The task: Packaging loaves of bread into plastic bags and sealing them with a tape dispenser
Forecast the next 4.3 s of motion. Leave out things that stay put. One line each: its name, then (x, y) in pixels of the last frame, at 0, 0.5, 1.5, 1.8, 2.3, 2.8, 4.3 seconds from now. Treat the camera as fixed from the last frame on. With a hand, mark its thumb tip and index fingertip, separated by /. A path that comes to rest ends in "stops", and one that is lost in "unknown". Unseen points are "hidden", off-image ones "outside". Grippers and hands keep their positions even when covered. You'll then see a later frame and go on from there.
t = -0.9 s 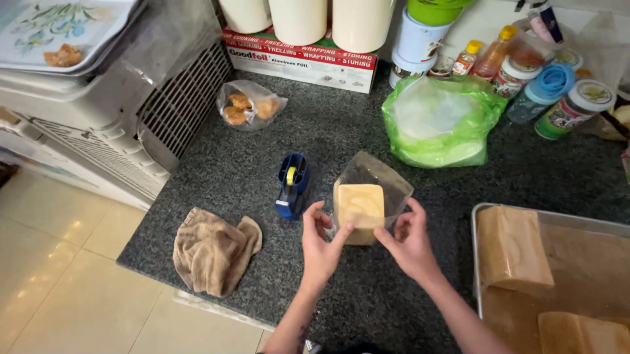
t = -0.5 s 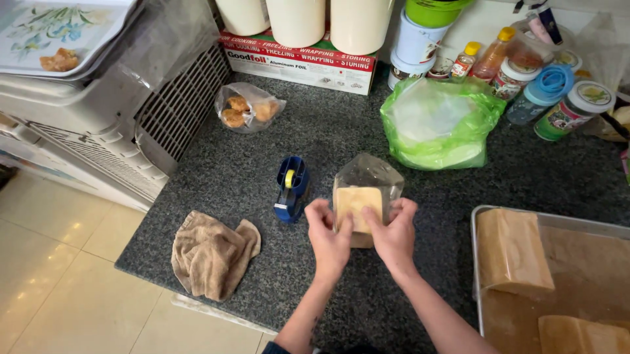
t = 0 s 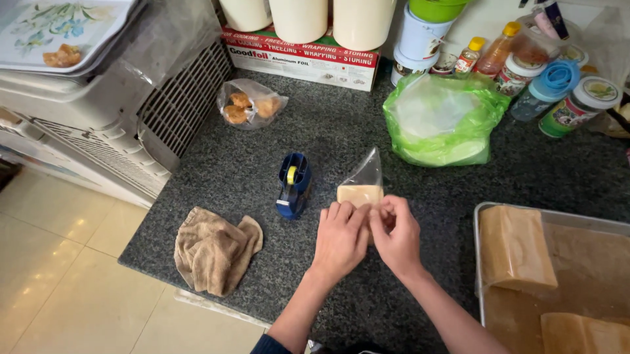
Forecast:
bread loaf in a clear plastic bag: (360, 205) (362, 204) (360, 210) (359, 210) (361, 211) (361, 207) (333, 214)
left hand: (365, 227)/(370, 209) (367, 245)/(369, 227) (369, 166)/(373, 157) (360, 185)/(355, 184) (365, 197)/(371, 191) (362, 226)/(373, 206) (289, 202)/(284, 201)
right hand: (372, 212)/(382, 204) (367, 222)/(364, 207) (358, 226)/(358, 211) (357, 228)/(356, 209) (353, 237)/(358, 209) (355, 229)/(374, 214) (338, 239)/(331, 204)

